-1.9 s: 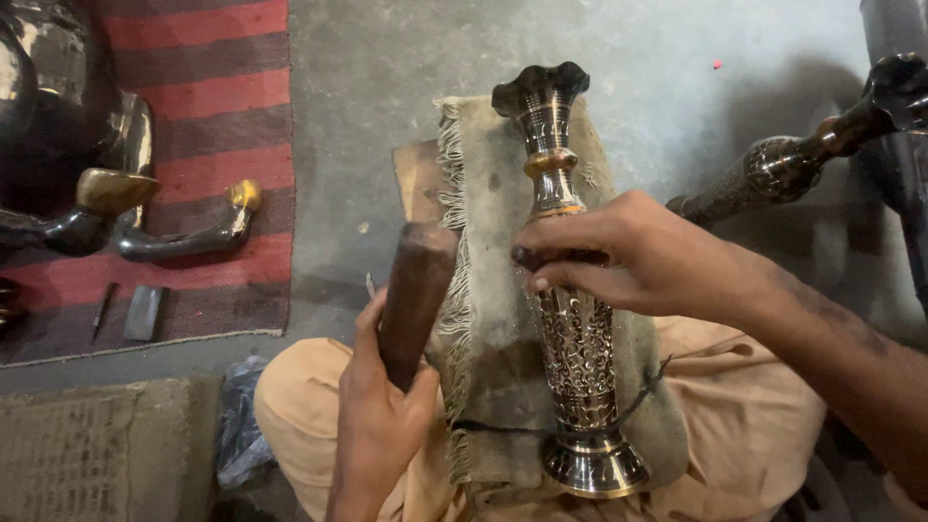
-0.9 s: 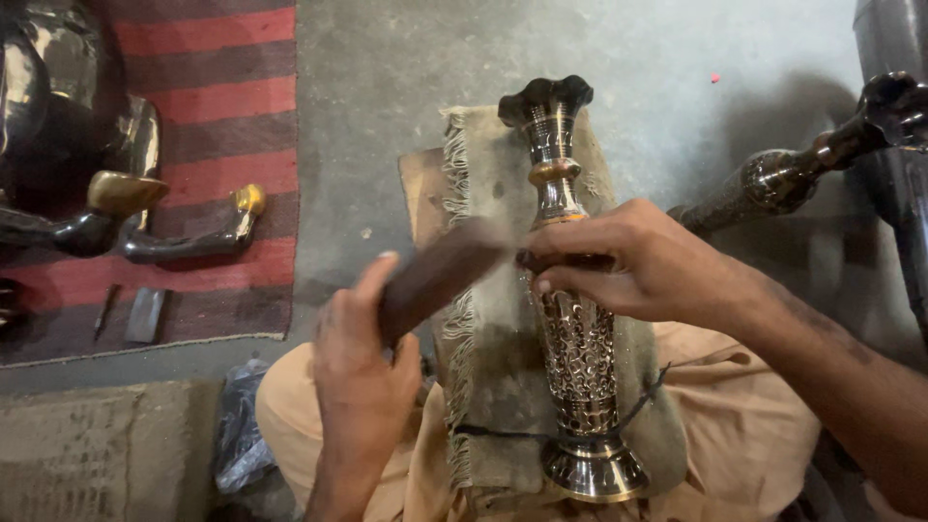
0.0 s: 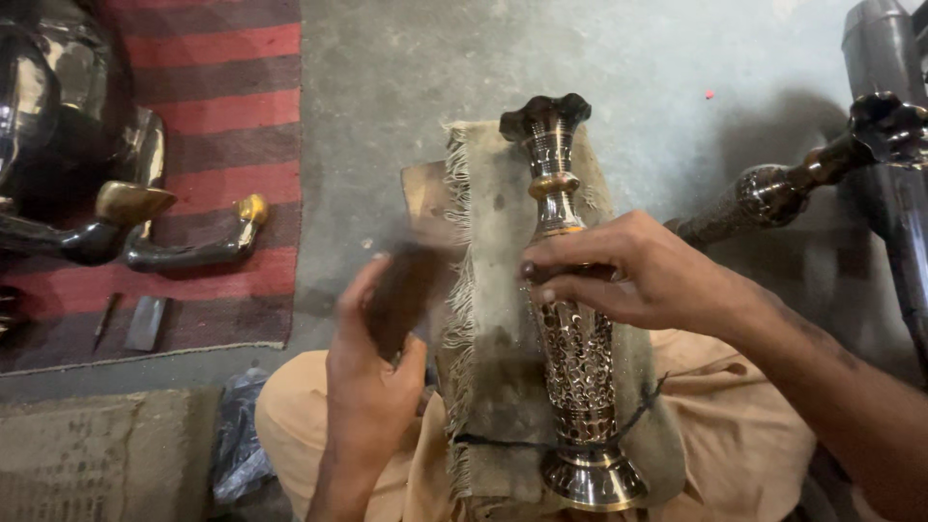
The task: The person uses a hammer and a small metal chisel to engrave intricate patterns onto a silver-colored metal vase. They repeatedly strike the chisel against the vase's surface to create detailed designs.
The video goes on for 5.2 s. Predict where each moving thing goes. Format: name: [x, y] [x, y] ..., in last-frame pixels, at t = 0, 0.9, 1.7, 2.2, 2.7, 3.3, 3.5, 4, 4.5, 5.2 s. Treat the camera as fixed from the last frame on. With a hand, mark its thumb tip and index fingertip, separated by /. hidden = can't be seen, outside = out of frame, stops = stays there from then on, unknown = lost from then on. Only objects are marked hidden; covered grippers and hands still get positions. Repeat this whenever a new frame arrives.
dark wooden mallet stick: [400, 302] [383, 306] [392, 337] [394, 394] [394, 394] [396, 317] [479, 275] [440, 218] [554, 240] [474, 229]
small metal chisel with red band: [531, 274] [536, 275] [678, 239] [665, 311] [637, 288] [605, 286] [603, 285] [601, 287] stops
engraved metal vase with fluted rim: [571, 315] [571, 315] [571, 315] [570, 321] [563, 325] [560, 334] stops
left hand: [420, 334]/[384, 261] [422, 352]/[387, 295] [396, 387]/[374, 321] [563, 491]/[595, 479] [563, 515]/[597, 488] [401, 381]/[367, 294] [415, 325]/[470, 221] [441, 234]/[555, 172] [475, 241]/[597, 175] [467, 241]/[579, 162]
right hand: [552, 296]/[525, 273] [555, 299]/[527, 270] [674, 238]/[672, 211] [660, 309]/[665, 294] [626, 285]/[631, 261] [596, 294]/[609, 265] [595, 295]/[608, 267] [587, 304]/[600, 280] [583, 301]/[596, 268] [584, 305]/[600, 272]

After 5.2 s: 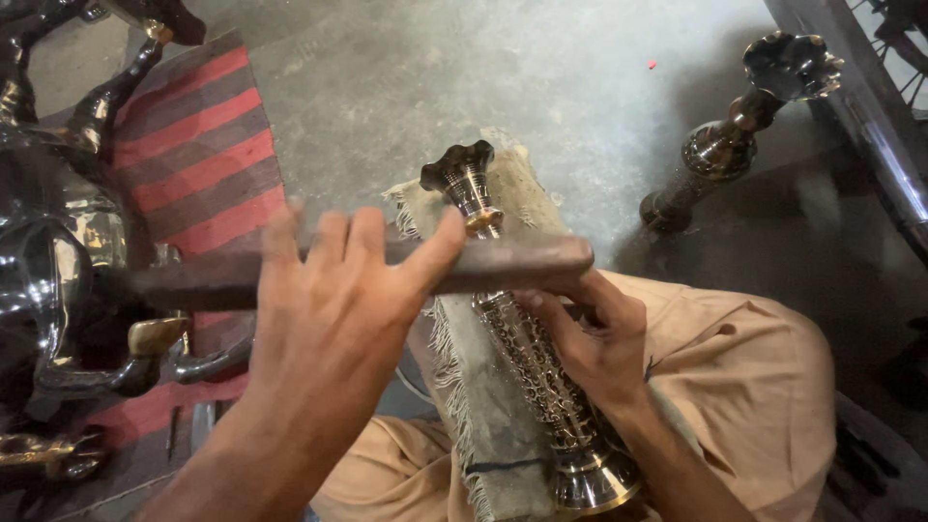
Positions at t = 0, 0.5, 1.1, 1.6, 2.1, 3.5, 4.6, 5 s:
dark wooden mallet stick: [370, 273] [413, 254] [422, 237] [479, 230] [440, 237] [399, 298] [358, 305] [362, 299]
small metal chisel with red band: [541, 282] [539, 284] [543, 277] [550, 268] [541, 267] [524, 284] stops
left hand: [393, 278]/[452, 192] [388, 257]/[451, 190] [386, 252]/[450, 181] [409, 270]/[473, 173] [414, 269]/[463, 168] [375, 343]/[385, 256] [347, 313]/[379, 248] [347, 309]/[382, 240]
right hand: [533, 297]/[538, 265] [541, 296]/[537, 270] [543, 296]/[540, 267] [542, 288]/[542, 264] [542, 286]/[538, 265] [527, 302]/[523, 271] [530, 302]/[520, 281] [530, 294]/[518, 273]

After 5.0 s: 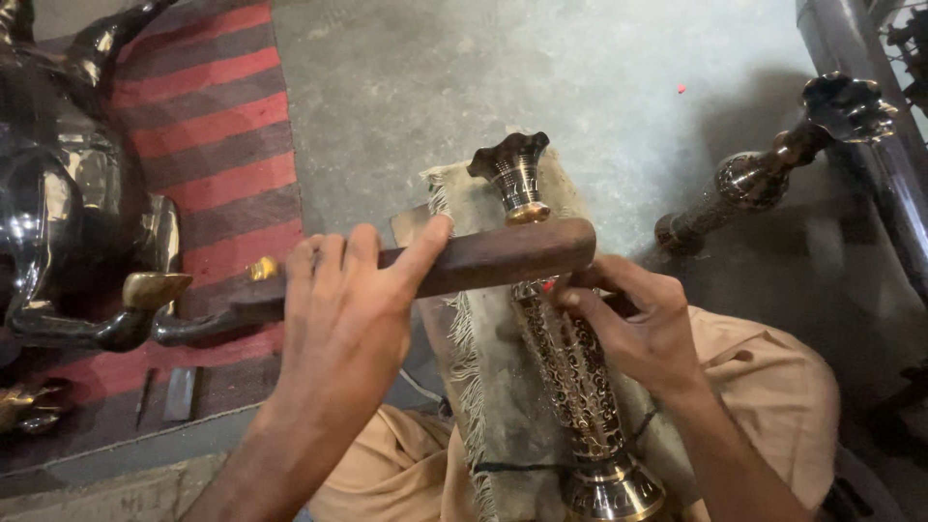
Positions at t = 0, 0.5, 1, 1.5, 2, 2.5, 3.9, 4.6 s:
dark wooden mallet stick: [420, 270] [408, 263] [392, 316] [449, 288] [429, 289] [450, 287] [409, 264] [390, 278]
small metal chisel with red band: [561, 283] [563, 281] [594, 286] [570, 285] hidden hidden [574, 278] [600, 268]
left hand: [390, 281]/[442, 212] [388, 273]/[448, 197] [458, 356]/[417, 282] [445, 345]/[422, 280] [404, 300]/[447, 228] [420, 298]/[451, 227] [386, 264]/[443, 197] [381, 290]/[419, 228]
right hand: [570, 292]/[560, 269] [561, 295]/[557, 263] [587, 289]/[588, 255] [562, 303]/[569, 275] [565, 299]/[574, 277] [566, 303]/[569, 285] [572, 292]/[571, 263] [589, 276]/[587, 258]

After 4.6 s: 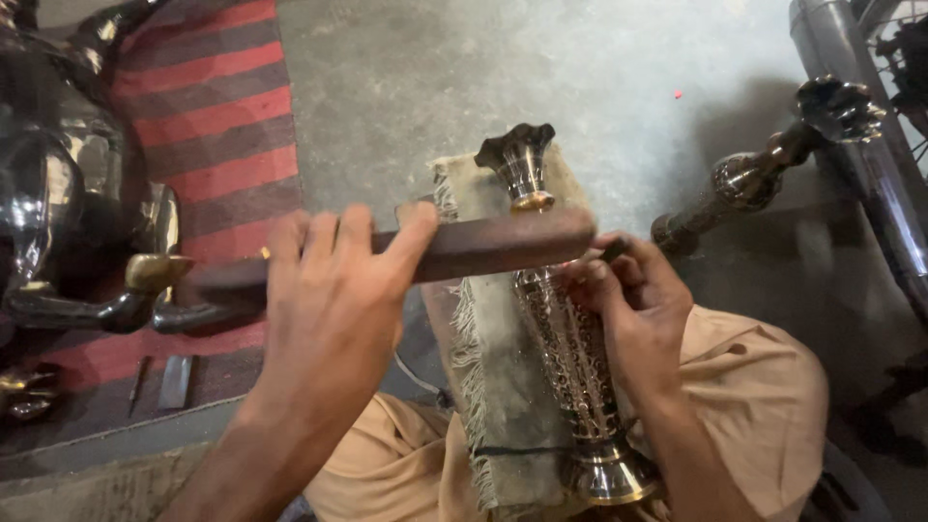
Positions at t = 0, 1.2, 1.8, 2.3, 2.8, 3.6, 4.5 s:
dark wooden mallet stick: [399, 258] [440, 292] [425, 292] [437, 261] [413, 278] [439, 288] [495, 245]
small metal chisel with red band: [599, 257] [558, 288] [555, 295] [555, 278] [555, 281] [610, 272] [573, 291]
left hand: [388, 270]/[428, 209] [401, 327]/[422, 245] [405, 308]/[422, 242] [398, 302]/[418, 229] [393, 290]/[420, 218] [418, 339]/[414, 264] [433, 259]/[493, 186]
right hand: [588, 265]/[587, 247] [562, 297]/[556, 275] [563, 296]/[556, 276] [565, 293]/[553, 263] [561, 291]/[552, 269] [603, 270]/[597, 250] [580, 297]/[580, 276]

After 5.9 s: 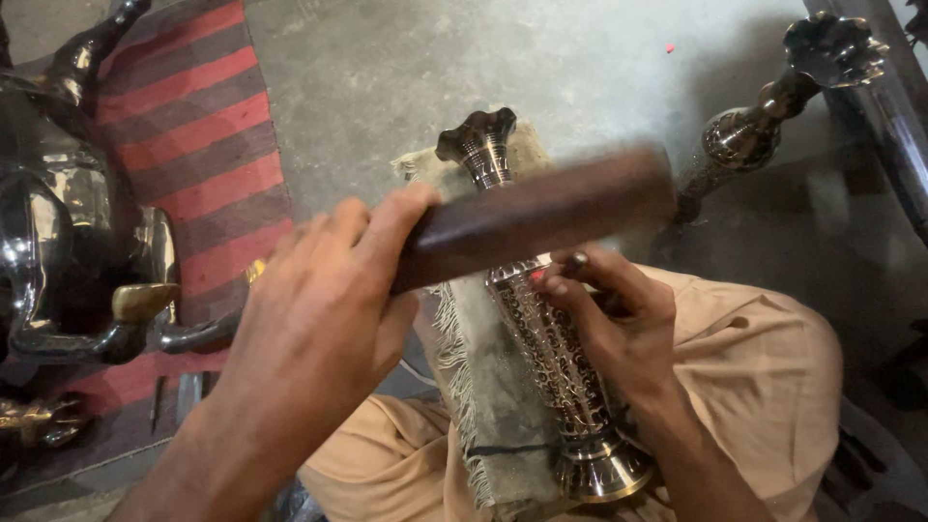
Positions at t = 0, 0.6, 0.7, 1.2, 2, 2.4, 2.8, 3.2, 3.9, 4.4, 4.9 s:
dark wooden mallet stick: [471, 235] [429, 243] [438, 246] [383, 241] [427, 320] [383, 324] [407, 316] [413, 317] [411, 300] [366, 304] [371, 296]
small metal chisel with red band: [560, 268] [552, 275] [558, 269] [552, 274] [547, 288] [549, 289] [547, 289] [546, 290] [543, 290] [543, 288] [553, 280]
left hand: [386, 267]/[421, 203] [395, 262]/[428, 194] [387, 251]/[433, 196] [371, 240]/[433, 174] [440, 381]/[407, 321] [350, 342]/[369, 278] [361, 330]/[386, 266] [380, 343]/[386, 274] [362, 314]/[386, 259] [344, 309]/[377, 246] [350, 304]/[386, 236]
right hand: [557, 281]/[554, 263] [560, 283]/[554, 264] [557, 285]/[553, 265] [560, 284]/[555, 264] [544, 307]/[541, 276] [545, 304]/[543, 274] [541, 304]/[545, 288] [542, 305]/[543, 289] [550, 307]/[541, 284] [552, 299]/[540, 272] [550, 294]/[542, 273]

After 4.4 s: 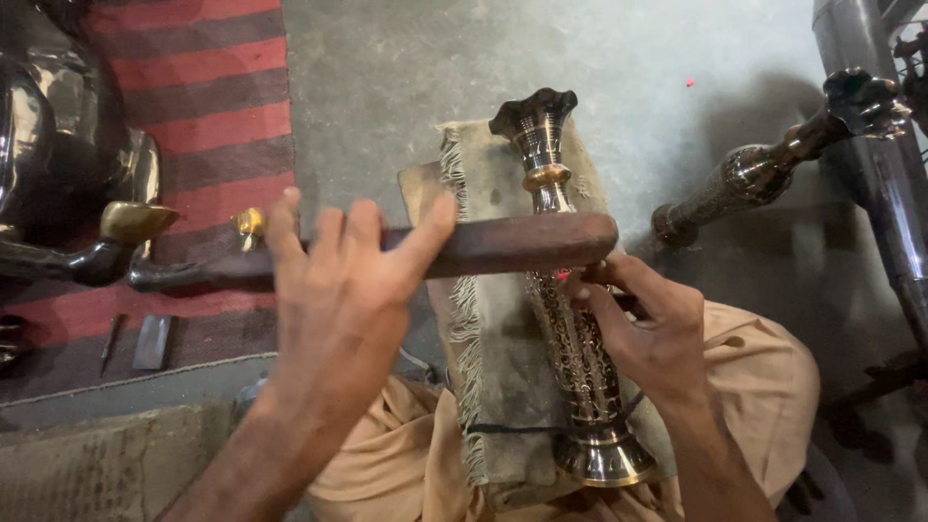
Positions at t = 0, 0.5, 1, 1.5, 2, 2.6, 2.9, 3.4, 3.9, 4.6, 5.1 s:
dark wooden mallet stick: [420, 252] [429, 245] [464, 251] [417, 370] [434, 379] [449, 319] [442, 299] [445, 294] [439, 299] [423, 286] [439, 296]
small metal chisel with red band: [580, 273] [592, 265] [581, 266] [569, 267] [556, 260] [544, 263] [545, 261] [545, 262] [548, 270] [544, 262] [537, 254]
left hand: [393, 255]/[448, 194] [401, 250]/[461, 185] [429, 259]/[485, 181] [445, 416]/[411, 378] [454, 417]/[415, 370] [444, 354]/[412, 278] [433, 351]/[416, 273] [432, 339]/[402, 266] [424, 328]/[417, 264] [417, 327]/[406, 253] [422, 336]/[399, 260]
right hand: [586, 284]/[581, 256] [587, 279]/[584, 257] [586, 285]/[584, 255] [587, 285]/[566, 253] [567, 287]/[544, 261] [560, 284]/[541, 271] [562, 285]/[547, 271] [563, 279]/[544, 271] [565, 284]/[545, 274] [562, 281]/[543, 275] [554, 278]/[524, 251]

